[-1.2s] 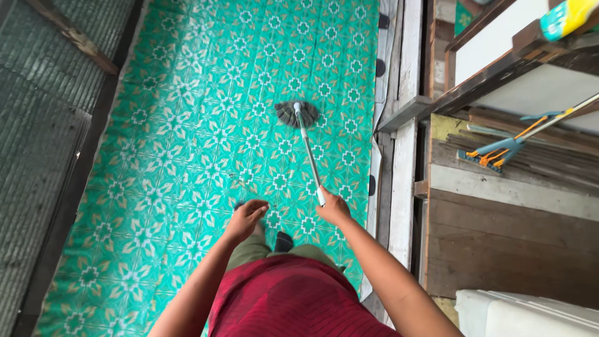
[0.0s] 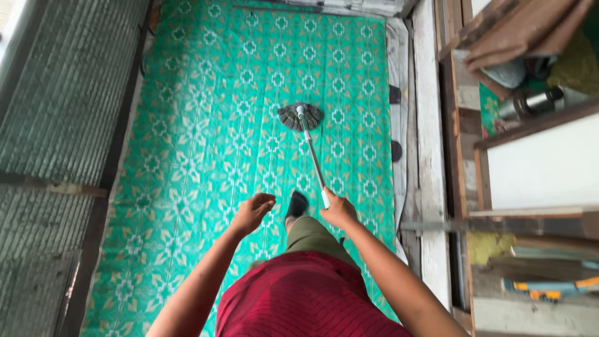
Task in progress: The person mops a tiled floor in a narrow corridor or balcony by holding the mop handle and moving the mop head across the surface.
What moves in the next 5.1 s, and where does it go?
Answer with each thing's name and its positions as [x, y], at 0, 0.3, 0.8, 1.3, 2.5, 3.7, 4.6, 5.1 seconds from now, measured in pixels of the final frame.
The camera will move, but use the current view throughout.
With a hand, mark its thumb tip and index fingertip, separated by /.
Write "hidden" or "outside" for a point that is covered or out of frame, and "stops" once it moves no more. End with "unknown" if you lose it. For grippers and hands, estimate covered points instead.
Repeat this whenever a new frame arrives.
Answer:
spin mop with grey head and metal handle: [308, 139] [313, 82] [308, 20] outside outside outside outside outside
left hand: [273, 202]/[273, 197] [272, 144]/[273, 142] [280, 79]/[282, 82] [288, 10]/[289, 14] outside outside outside outside
right hand: [323, 209]/[326, 184] [335, 146]/[335, 126] [333, 78]/[333, 62] outside outside outside outside outside

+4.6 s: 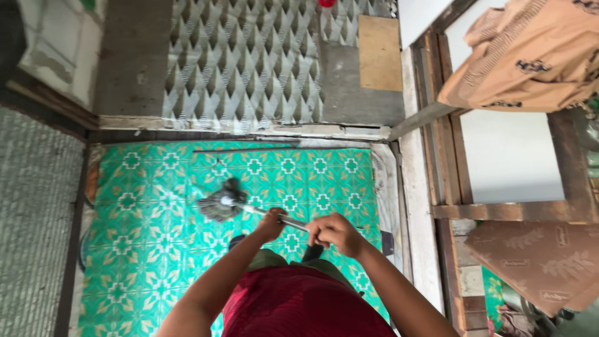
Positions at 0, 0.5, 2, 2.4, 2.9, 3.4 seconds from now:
spin mop with grey head and metal handle: [250, 209] [371, 201] [206, 212] [278, 202] [361, 203] [264, 208]
left hand: [288, 221]/[287, 212] [372, 231]/[373, 223] [242, 226]/[230, 202] [309, 225]/[306, 213] [365, 236]/[368, 223] [299, 222]/[294, 213]
right hand: [320, 238]/[314, 244] [407, 267]/[405, 264] [260, 220]/[257, 230] [335, 241]/[333, 246] [371, 260]/[378, 267] [328, 220]/[325, 228]

